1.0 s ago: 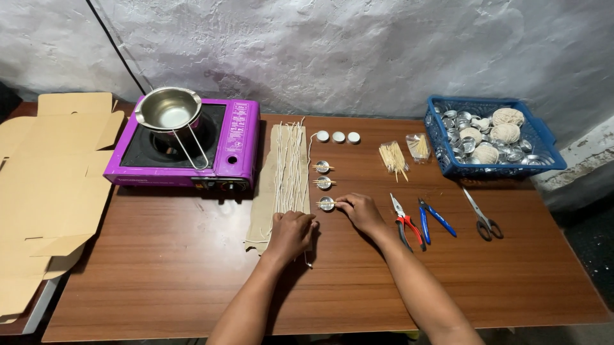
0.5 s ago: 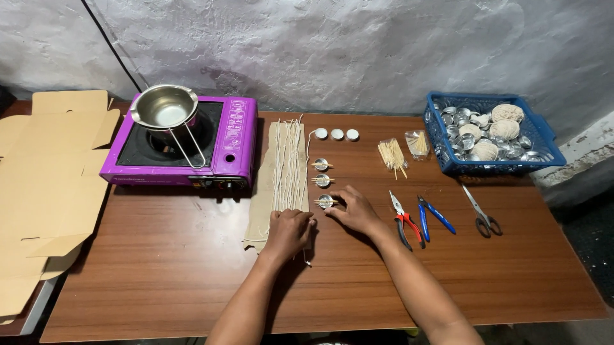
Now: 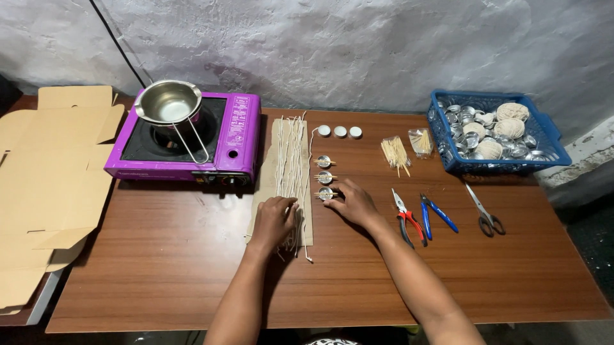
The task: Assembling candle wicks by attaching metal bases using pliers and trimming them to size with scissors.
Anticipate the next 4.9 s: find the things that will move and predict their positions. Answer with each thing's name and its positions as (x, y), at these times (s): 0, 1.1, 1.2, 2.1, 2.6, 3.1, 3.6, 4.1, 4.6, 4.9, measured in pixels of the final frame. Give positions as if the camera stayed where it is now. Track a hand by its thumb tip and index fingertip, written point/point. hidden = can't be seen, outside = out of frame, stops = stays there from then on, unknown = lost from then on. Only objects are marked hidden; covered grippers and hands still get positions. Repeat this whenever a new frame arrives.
dark-handled scissors: (484, 212) (484, 211) (488, 216) (403, 214) (339, 249) (335, 247) (339, 254) (406, 214) (470, 201) (472, 205)
short length of white wick: (249, 237) (285, 236) (279, 227) (318, 220) (324, 223) (325, 230) hidden hidden hidden (304, 220)
left hand: (295, 206)/(296, 202) (281, 234)/(281, 235) (287, 228)/(286, 227) (311, 223)/(313, 221) (323, 235)/(320, 227) (316, 241)/(317, 238) (317, 242)/(321, 243) (298, 230)/(302, 227) (301, 228)/(302, 223) (303, 225)/(304, 216)
right hand: (326, 205)/(330, 188) (489, 224)/(497, 211) (491, 225)/(500, 213) (402, 235)/(402, 217) (336, 264)/(333, 259) (331, 262)/(329, 258) (330, 270)/(332, 269) (409, 242)/(406, 218) (471, 220)/(475, 204) (430, 184)/(429, 185)

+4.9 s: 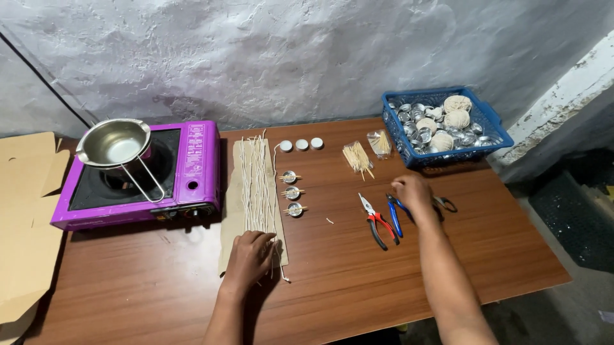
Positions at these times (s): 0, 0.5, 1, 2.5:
short length of white wick: (274, 241) (274, 240) (246, 254) (246, 254)
wooden toothpick wick holder: hidden (370, 172) (329, 213) (306, 244)
left hand: (275, 245)/(274, 236) (274, 244)/(273, 236) (297, 241)/(297, 234) (306, 244)/(306, 240)
right hand: (393, 184)/(393, 184) (375, 174)/(369, 178) (332, 220)/(334, 220) (309, 248)/(306, 248)

